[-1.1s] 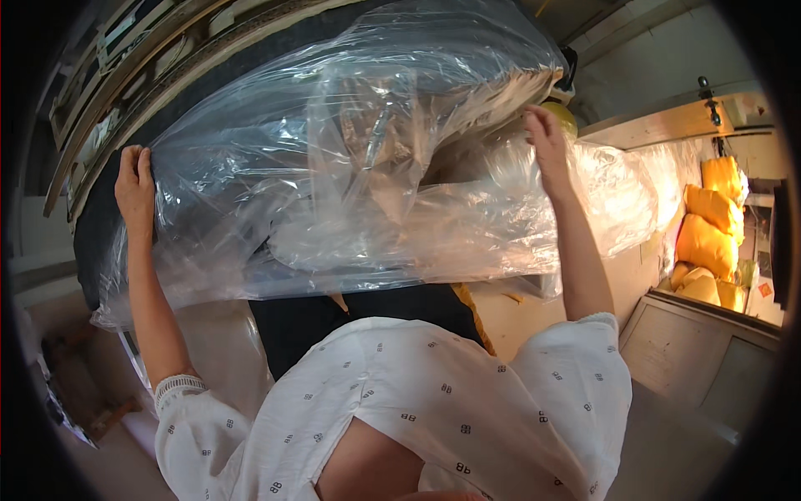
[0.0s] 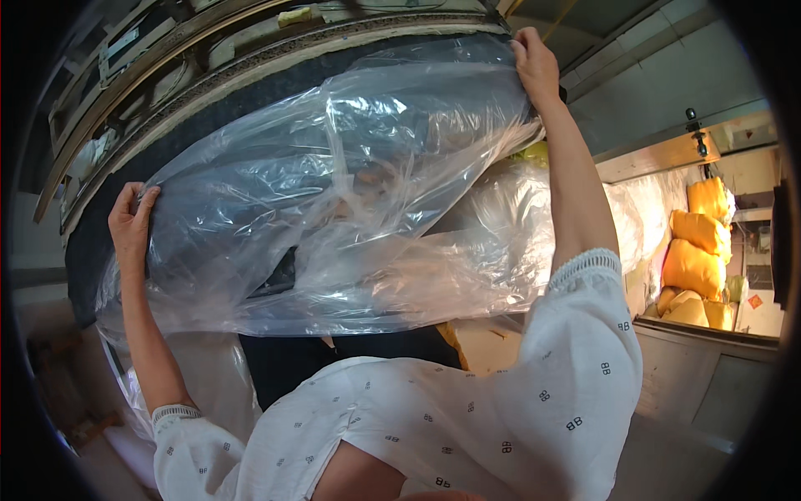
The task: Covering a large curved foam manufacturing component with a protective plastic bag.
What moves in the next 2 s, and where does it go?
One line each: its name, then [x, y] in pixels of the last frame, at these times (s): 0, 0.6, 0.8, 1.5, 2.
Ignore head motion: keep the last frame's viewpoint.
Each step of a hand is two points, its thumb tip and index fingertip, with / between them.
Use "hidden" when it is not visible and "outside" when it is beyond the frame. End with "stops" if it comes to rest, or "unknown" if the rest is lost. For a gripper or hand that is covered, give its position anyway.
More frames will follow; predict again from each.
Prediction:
large clear plastic bag: [344, 194] [313, 218] [315, 234] [277, 216] [276, 199]
left hand: [150, 189]/[144, 197] [140, 363]/[133, 358] [159, 367]/[154, 360] [88, 205]/[94, 202] [96, 167]/[96, 177]
right hand: [516, 48]/[523, 46] [437, 65]/[445, 57] [429, 66]/[430, 56] [438, 18]/[441, 19] [433, 12]/[450, 15]

